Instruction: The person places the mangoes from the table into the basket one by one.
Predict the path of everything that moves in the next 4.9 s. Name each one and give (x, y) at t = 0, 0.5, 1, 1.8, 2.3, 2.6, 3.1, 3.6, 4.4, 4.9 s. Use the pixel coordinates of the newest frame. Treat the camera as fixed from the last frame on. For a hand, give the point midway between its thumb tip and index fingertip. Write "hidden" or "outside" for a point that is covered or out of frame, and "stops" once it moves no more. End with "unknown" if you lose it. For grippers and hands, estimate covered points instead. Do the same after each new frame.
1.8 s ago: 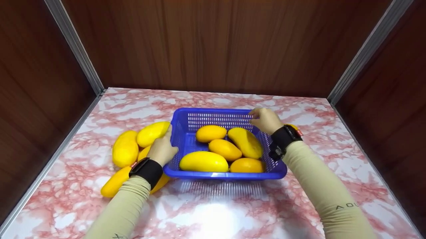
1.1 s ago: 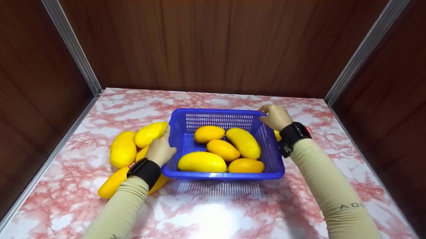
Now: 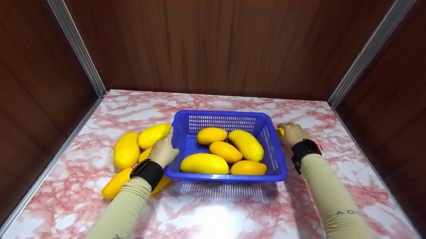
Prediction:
small orange-yellow mango: (282, 133) (283, 134) (281, 137) (283, 139) (282, 138) (282, 137) (284, 131) (283, 124) (279, 118) (270, 115)
right hand: (281, 130) (283, 132) (283, 136) (284, 137) (284, 136) (284, 135) (288, 129) (288, 123) (284, 117) (273, 114)

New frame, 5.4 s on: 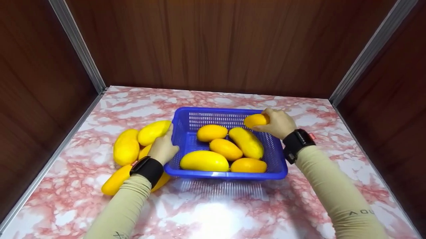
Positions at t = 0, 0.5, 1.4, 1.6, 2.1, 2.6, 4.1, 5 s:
small orange-yellow mango: (257, 121) (255, 127) (257, 131) stops
left hand: (177, 132) (178, 132) (178, 131) (178, 132) (178, 132) (178, 131) (172, 138) (169, 164)
right hand: (261, 119) (260, 123) (272, 116) (274, 118) (274, 119) (271, 127) stops

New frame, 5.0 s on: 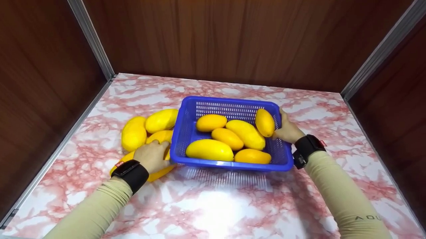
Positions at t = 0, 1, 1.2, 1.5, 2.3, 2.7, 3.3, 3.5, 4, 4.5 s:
orange-yellow mango: (160, 170) (161, 162) (160, 156) (157, 144) (179, 121) (196, 118) (209, 124) (209, 127) stops
left hand: (175, 151) (173, 151) (171, 144) (165, 135) (187, 116) (202, 115) (216, 122) (215, 124) (214, 126) (211, 124)

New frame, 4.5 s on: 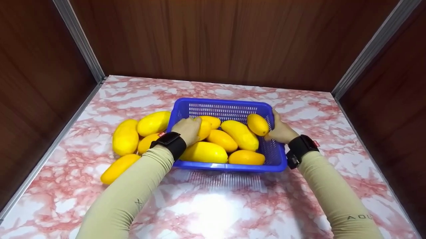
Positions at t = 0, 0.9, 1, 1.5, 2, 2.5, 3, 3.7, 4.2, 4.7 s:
long orange-yellow mango: (119, 169) (119, 169) (119, 169) (119, 169) (119, 169) (119, 169) (119, 169) (132, 169) (134, 169) (135, 167)
left hand: (204, 126) (201, 127) (198, 127) (185, 118) (168, 118) (152, 141) (145, 153) (139, 163) (140, 164) (145, 162)

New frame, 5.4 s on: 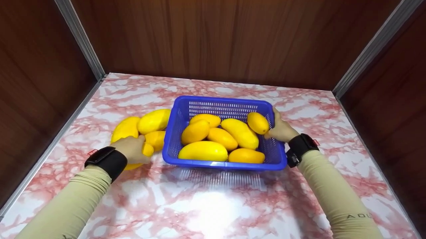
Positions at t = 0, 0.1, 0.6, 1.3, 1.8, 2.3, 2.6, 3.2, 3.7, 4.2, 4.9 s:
long orange-yellow mango: (138, 155) (142, 150) (151, 131) (182, 131) (191, 136) (195, 140) (195, 139) (193, 138) stops
left hand: (150, 147) (151, 143) (161, 125) (192, 126) (201, 131) (205, 136) (205, 135) (199, 130) (185, 117) (169, 119) (167, 134)

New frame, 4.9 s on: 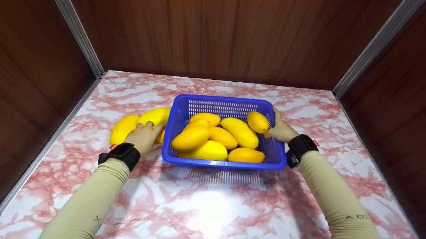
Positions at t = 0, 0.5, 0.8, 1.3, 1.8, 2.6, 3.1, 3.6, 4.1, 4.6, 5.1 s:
orange-yellow mango: (155, 139) (156, 139) (157, 138) (157, 130) (158, 122) (168, 107) (186, 106) (196, 110) (194, 109) (194, 111) (192, 113)
left hand: (166, 133) (166, 136) (163, 137) (163, 127) (161, 119) (171, 105) (190, 104) (200, 109) (199, 108) (199, 108) (192, 112)

